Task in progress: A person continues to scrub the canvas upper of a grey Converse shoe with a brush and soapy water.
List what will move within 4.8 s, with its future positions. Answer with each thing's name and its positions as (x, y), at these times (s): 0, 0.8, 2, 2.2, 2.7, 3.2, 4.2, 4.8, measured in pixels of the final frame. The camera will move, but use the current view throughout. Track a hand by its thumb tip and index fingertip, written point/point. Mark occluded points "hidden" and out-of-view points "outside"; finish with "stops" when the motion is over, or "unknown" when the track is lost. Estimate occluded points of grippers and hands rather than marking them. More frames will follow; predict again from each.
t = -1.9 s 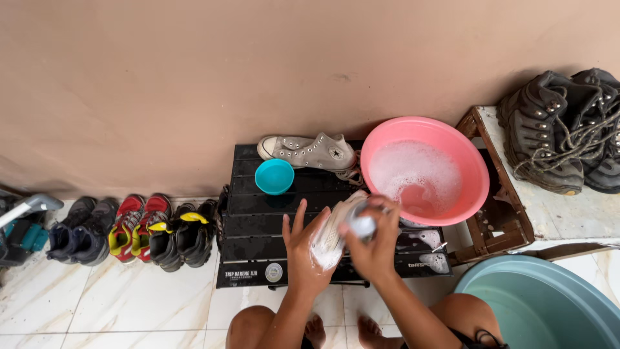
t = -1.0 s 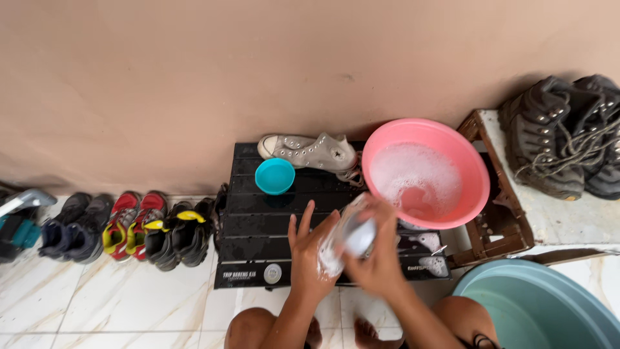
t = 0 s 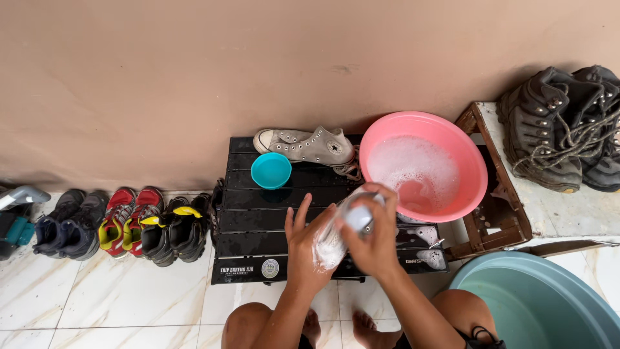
grey Converse high-top shoe: (337, 233) (338, 227) (342, 231) (340, 231) (339, 233) (329, 231) (350, 225) (337, 232)
white scrub brush: (359, 216) (356, 221) (361, 223) (361, 215) (361, 214) (356, 219) (353, 233) (359, 220)
left hand: (344, 238)/(337, 211) (340, 239)/(329, 209) (346, 243)/(336, 215) (343, 242)/(330, 213) (346, 238)/(327, 212) (335, 240)/(315, 211) (346, 245)/(339, 217) (346, 244)/(331, 214)
right hand: (339, 221)/(353, 207) (334, 224)/(350, 212) (345, 223)/(356, 217) (340, 215)/(357, 206) (341, 218)/(355, 203) (339, 221)/(353, 210) (329, 237)/(345, 221) (341, 227)/(349, 212)

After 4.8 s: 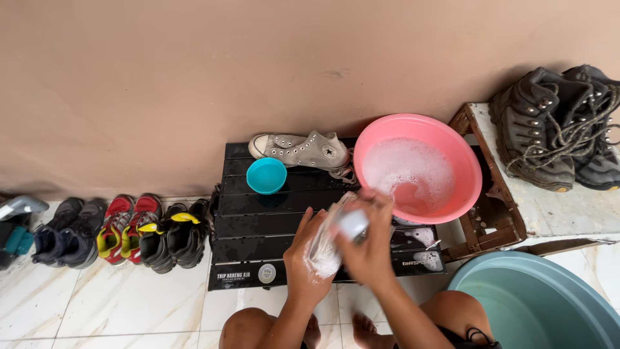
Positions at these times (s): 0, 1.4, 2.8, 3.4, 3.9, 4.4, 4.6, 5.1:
grey Converse high-top shoe: (331, 236) (333, 235) (329, 238) (334, 228) (333, 234) (331, 235) (344, 223) (340, 222)
white scrub brush: (353, 223) (356, 211) (351, 214) (341, 237) (352, 219) (353, 209) (332, 245) (335, 246)
left hand: (341, 247)/(325, 217) (344, 252)/(326, 216) (341, 250)/(323, 215) (337, 247)/(324, 216) (340, 248)/(325, 214) (342, 249)/(324, 213) (330, 243)/(333, 219) (328, 244)/(329, 216)
right hand: (335, 230)/(342, 215) (338, 217)/(351, 198) (331, 218)/(345, 201) (318, 249)/(331, 228) (333, 225)/(343, 211) (334, 214)/(347, 197) (309, 266)/(320, 242) (310, 262)/(323, 242)

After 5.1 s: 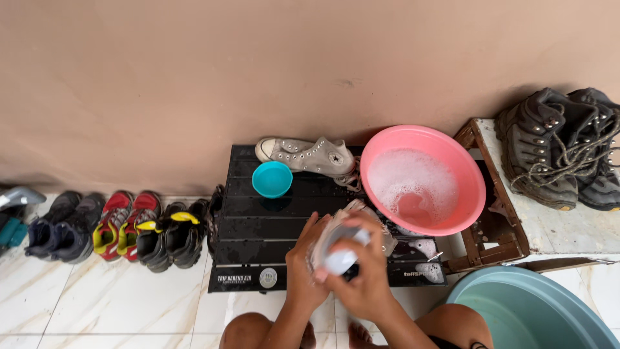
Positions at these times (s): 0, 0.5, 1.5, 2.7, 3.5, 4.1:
grey Converse high-top shoe: (349, 231) (340, 242) (335, 234) (337, 239) stops
white scrub brush: (343, 254) (362, 237) (346, 232) (357, 225) (362, 220) (353, 235)
left hand: (337, 252)/(337, 224) (347, 255)/(339, 224) (339, 245)/(329, 213) (345, 249)/(334, 216) (349, 256)/(334, 217) (343, 252)/(328, 218)
right hand: (318, 269)/(331, 250) (340, 244)/(356, 224) (328, 241)/(335, 221) (337, 230)/(350, 216) (346, 224)/(355, 207) (332, 248)/(342, 229)

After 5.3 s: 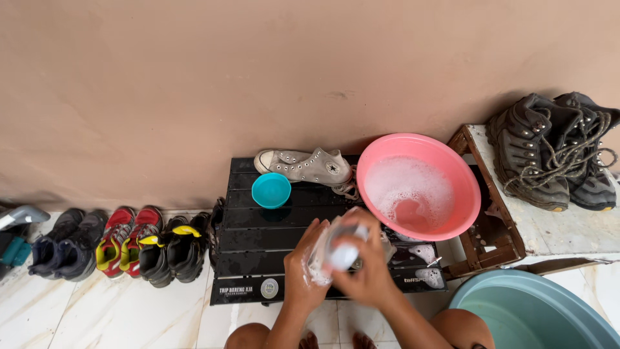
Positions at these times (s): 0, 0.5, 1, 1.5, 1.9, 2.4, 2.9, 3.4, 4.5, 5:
grey Converse high-top shoe: (337, 242) (341, 241) (334, 249) (338, 254) (343, 240) (338, 248) (337, 249) (334, 247) (352, 239) (358, 237)
white scrub brush: (345, 251) (345, 254) (352, 234) (356, 227) (340, 258) (355, 233) (360, 220) (354, 234) (335, 258) (329, 270)
right hand: (326, 265)/(333, 243) (324, 268)/(332, 252) (334, 240)/(344, 226) (342, 230)/(349, 216) (322, 270)/(330, 252) (338, 237)/(347, 221) (345, 221)/(354, 210) (338, 242)/(346, 226) (316, 276)/(322, 256) (309, 292)/(314, 279)

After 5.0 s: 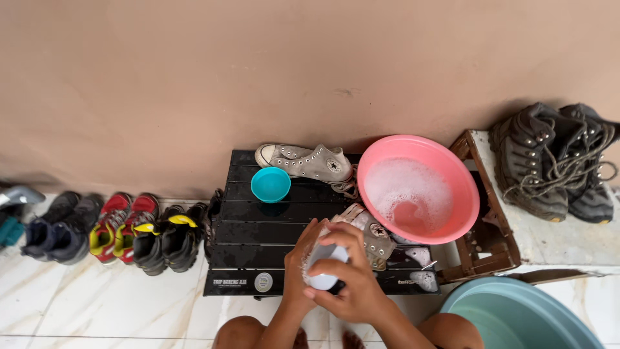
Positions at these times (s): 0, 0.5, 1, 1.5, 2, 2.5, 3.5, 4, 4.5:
grey Converse high-top shoe: (356, 236) (343, 234) (334, 239) (330, 242) (332, 228) (325, 235) (310, 244) (307, 236) (318, 233)
white scrub brush: (326, 267) (331, 262) (338, 248) (354, 226) (362, 280) (344, 282) (389, 256) stops
left hand: (333, 254)/(327, 224) (325, 277)/(322, 223) (336, 253)/(318, 219) (334, 256)/(316, 220) (317, 243)/(302, 212) (291, 250)/(282, 229) (286, 257)/(280, 230) (292, 237)/(277, 213) (287, 218)/(273, 205)
right hand: (305, 287)/(310, 274) (319, 279)/(328, 260) (325, 256)/(336, 239) (334, 228)/(344, 217) (348, 288)/(346, 270) (332, 291)/(341, 272) (291, 187)/(299, 192) (297, 186)/(292, 182) (298, 185)/(287, 164)

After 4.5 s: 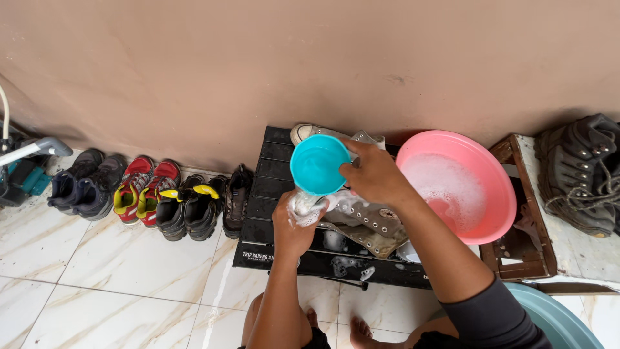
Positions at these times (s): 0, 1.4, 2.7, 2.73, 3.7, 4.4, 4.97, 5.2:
grey Converse high-top shoe: (355, 219) (348, 233) (369, 217) (368, 218) (349, 211) (353, 217) (338, 217) (333, 214)
small teal plastic scoop cup: (321, 165) (356, 187) stops
left hand: (326, 200)/(311, 186) (310, 234)/(318, 204) (391, 247)/(355, 182) (389, 247)/(356, 182) (361, 236)/(338, 181) (361, 238)/(373, 201) (372, 255)/(390, 224) (359, 250)/(370, 216)
right hand: (345, 169)/(334, 146) (369, 192)/(371, 181) (368, 246)/(376, 232) (367, 248)/(374, 230) (376, 250)/(379, 213) (399, 237)/(394, 203) (368, 259)/(380, 220) (363, 264)/(372, 219)

